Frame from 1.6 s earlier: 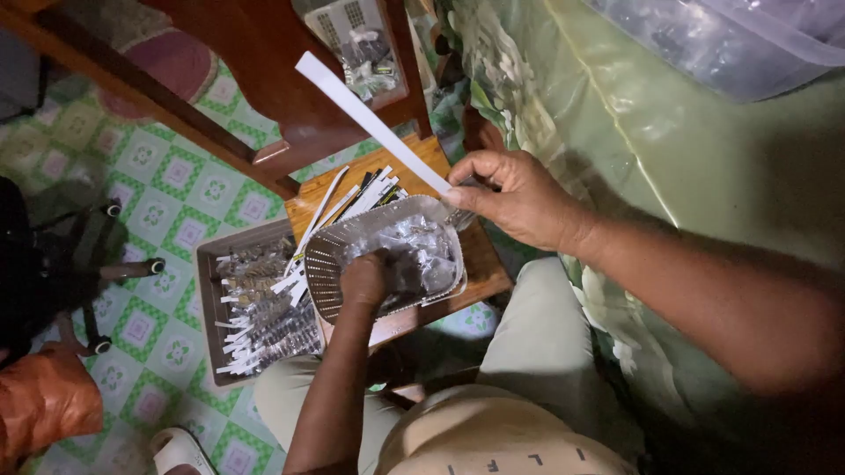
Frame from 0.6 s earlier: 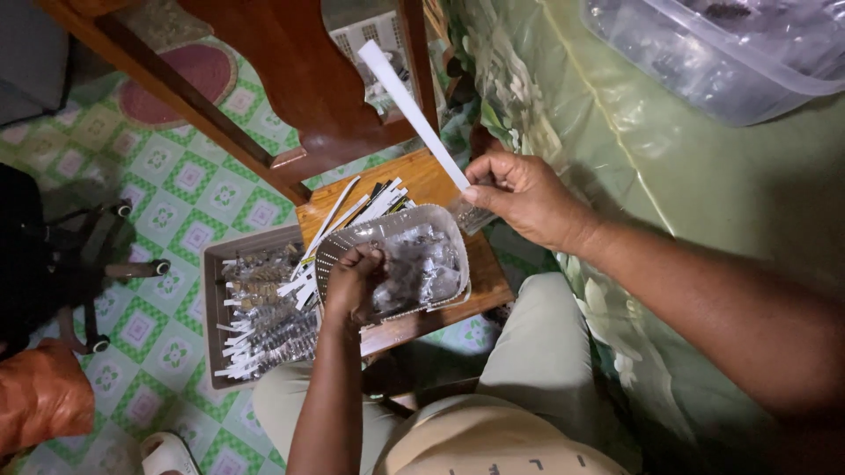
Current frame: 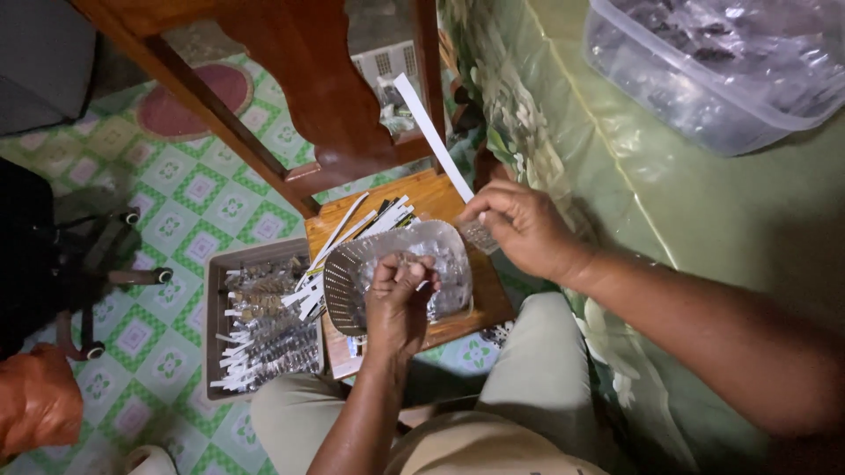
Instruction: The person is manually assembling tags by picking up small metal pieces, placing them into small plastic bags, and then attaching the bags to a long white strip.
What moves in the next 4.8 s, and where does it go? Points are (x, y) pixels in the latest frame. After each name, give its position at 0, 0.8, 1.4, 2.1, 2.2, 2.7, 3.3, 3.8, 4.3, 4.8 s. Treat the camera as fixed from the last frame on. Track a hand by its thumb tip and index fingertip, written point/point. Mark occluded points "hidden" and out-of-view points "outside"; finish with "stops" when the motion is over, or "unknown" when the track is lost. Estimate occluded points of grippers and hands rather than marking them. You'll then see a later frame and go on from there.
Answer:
long white strip with attached bags: (441, 153) (441, 179) (439, 178) (423, 201) (419, 210) (417, 215) (415, 219) (415, 227) (405, 224) (405, 220)
small filled clear plastic bag: (420, 270) (453, 259) (445, 263) (448, 276) (446, 279) (451, 291) (450, 272) (456, 274) stops
left hand: (420, 266)/(409, 261) (453, 266)/(446, 259) (433, 268)/(436, 263) (421, 285)/(432, 262) (415, 285)/(429, 260) (427, 295)/(435, 291) (433, 266)/(425, 250) (441, 259)/(415, 230) (441, 257)/(402, 227) (432, 260)/(397, 221)
right hand: (482, 213)/(462, 216) (454, 252)/(456, 242) (453, 263)/(457, 250) (458, 262)/(460, 262) (457, 265)/(459, 266) (459, 271)/(449, 277) (468, 256)/(443, 236) (473, 262)/(434, 232) (456, 265)/(442, 246) (458, 261)/(453, 255)

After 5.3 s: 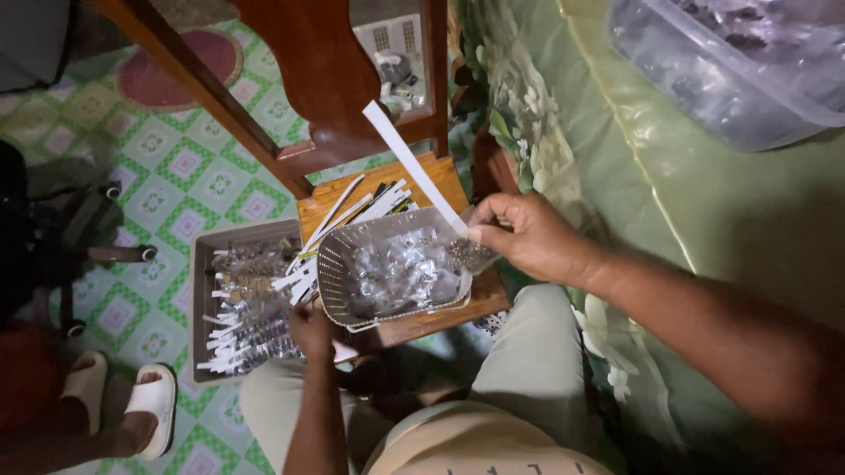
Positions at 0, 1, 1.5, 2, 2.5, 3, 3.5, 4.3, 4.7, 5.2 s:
long white strip with attached bags: (425, 182) (416, 199) (400, 227) (394, 248) (393, 257) (406, 263) (400, 255) (433, 193) (445, 169) (473, 159)
small filled clear plastic bag: (467, 251) (473, 248) (462, 256) hidden hidden hidden hidden (456, 210) (456, 191) (473, 159)
small metal stapler: hidden (328, 264) (420, 254) (433, 247) (436, 250) (449, 259) (446, 260) (291, 251) (320, 285) (358, 328)
left hand: (316, 307)/(304, 302) (344, 276)/(321, 251) (437, 270)/(415, 244) (448, 271)/(431, 245) (447, 269)/(431, 250) (460, 279)/(444, 260) (447, 282)/(434, 270) (305, 259)/(294, 259) (353, 317)/(342, 319) (296, 291)/(277, 292)
right hand: (470, 230)/(466, 225) (482, 233)/(476, 229) (472, 242)/(473, 240) (468, 256)/(471, 251) (466, 257)/(466, 256) (457, 284)/(450, 246) (456, 284)/(450, 253) (469, 239)/(462, 225) (472, 221)/(461, 199) (483, 197)/(476, 174)

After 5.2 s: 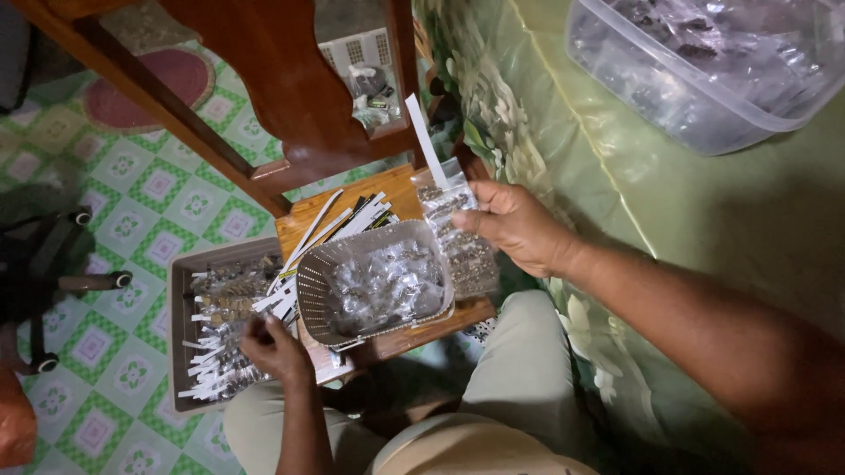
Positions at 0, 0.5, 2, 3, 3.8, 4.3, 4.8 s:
long white strip with attached bags: (440, 181) (415, 194) (421, 238) (436, 254) (419, 270) (438, 264) (443, 271)
small filled clear plastic bag: (440, 181) (425, 208) (427, 235) (433, 246) hidden hidden hidden
left hand: (272, 317)/(253, 320) (400, 284)/(379, 251) (421, 288)/(402, 238) (442, 288)/(420, 238) (398, 251)/(395, 248) (448, 310)/(393, 250) (449, 297)/(433, 263)
right hand: (452, 218)/(443, 195) (438, 241)/(425, 211) (450, 267)/(420, 248) (428, 245)/(435, 264) (438, 291)/(414, 275) (436, 243)/(426, 233) (433, 244)/(425, 234)

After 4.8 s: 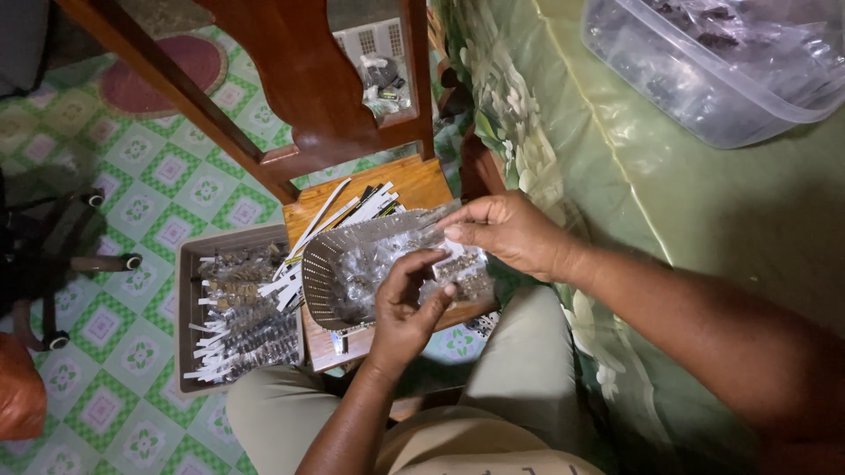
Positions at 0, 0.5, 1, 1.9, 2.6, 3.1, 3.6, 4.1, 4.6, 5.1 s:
long white strip with attached bags: (452, 260) (436, 267) (428, 265) (448, 268) (432, 275) (425, 273) (403, 223) (415, 168) (437, 140) (435, 135)
left hand: (457, 285)/(441, 251) (423, 262)/(418, 250) (407, 254)/(402, 242) (458, 305)/(415, 234) (405, 262)/(396, 245) (396, 259)/(386, 245) (456, 311)/(455, 308) (437, 300)/(439, 290) (394, 290)/(390, 273) (401, 267)/(395, 255)
right hand: (442, 232)/(434, 222) (445, 283)/(419, 216) (445, 279)/(410, 237) (442, 234)/(433, 234) (458, 332)/(411, 237) (453, 321)/(402, 232) (449, 240)/(435, 192) (456, 215)/(452, 205) (466, 195)/(468, 179) (466, 194)/(468, 179)

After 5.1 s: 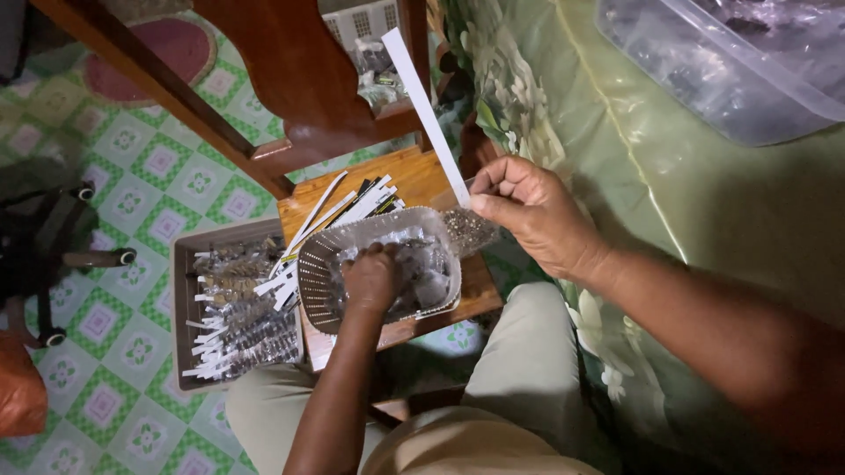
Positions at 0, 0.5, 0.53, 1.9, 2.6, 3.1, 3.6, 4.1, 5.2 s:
long white strip with attached bags: (436, 136) (433, 131) (433, 132) (418, 163) (395, 186) (392, 191) (391, 192) (398, 196) (407, 188)
small filled clear plastic bag: hidden hidden hidden (379, 252) (447, 247) (447, 257) (453, 263) (454, 266) (450, 257)
left hand: (401, 267)/(394, 254) (411, 268)/(410, 260) (413, 264)/(413, 257) (394, 264)/(395, 253) (427, 241)/(416, 247) (421, 236)/(406, 244) (421, 236)/(405, 247) (435, 240)/(420, 235) (308, 243)/(301, 226)
right hand: (470, 200)/(472, 183) (470, 196)/(471, 180) (470, 197)/(471, 180) (460, 216)/(461, 198) (452, 241)/(442, 215) (448, 250)/(434, 221) (446, 261)/(439, 232) (447, 251)/(441, 233) (454, 243)/(449, 227)

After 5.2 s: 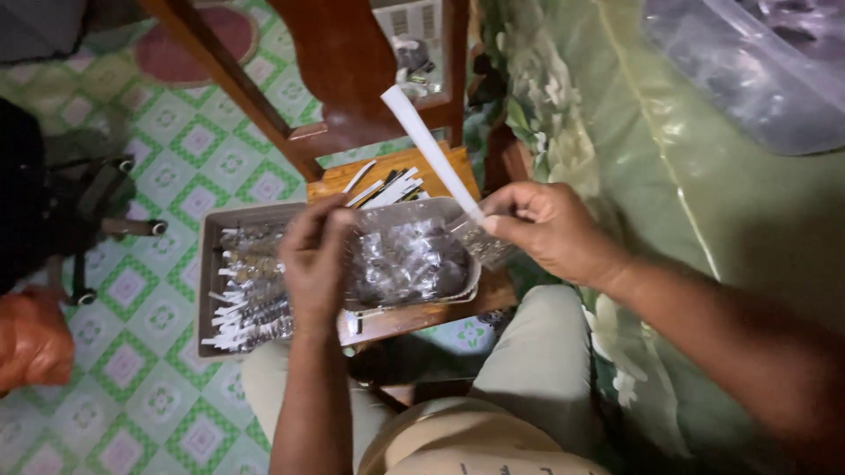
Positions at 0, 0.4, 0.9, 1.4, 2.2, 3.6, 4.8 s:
long white strip with attached bags: (442, 168) (442, 165) (440, 173) (432, 182) (403, 219) (416, 257) (426, 187)
small filled clear plastic bag: (478, 237) (482, 241) (485, 240) (485, 239) (469, 253) hidden (476, 230)
small metal stapler: (354, 323) (362, 299) (371, 270) (380, 242) (436, 235) (454, 252) (311, 229)
left hand: (345, 211)/(339, 195) (357, 286)/(344, 288) (339, 298)/(335, 299) (392, 257)/(380, 229) (456, 260)/(434, 218) (461, 274)/(446, 245) (324, 234)/(316, 238)
right hand: (483, 224)/(480, 208) (484, 224)/(481, 209) (484, 223)/(481, 215) (486, 224)/(482, 216) (475, 238)/(468, 231) (462, 273)/(456, 235) (480, 228)/(473, 200)

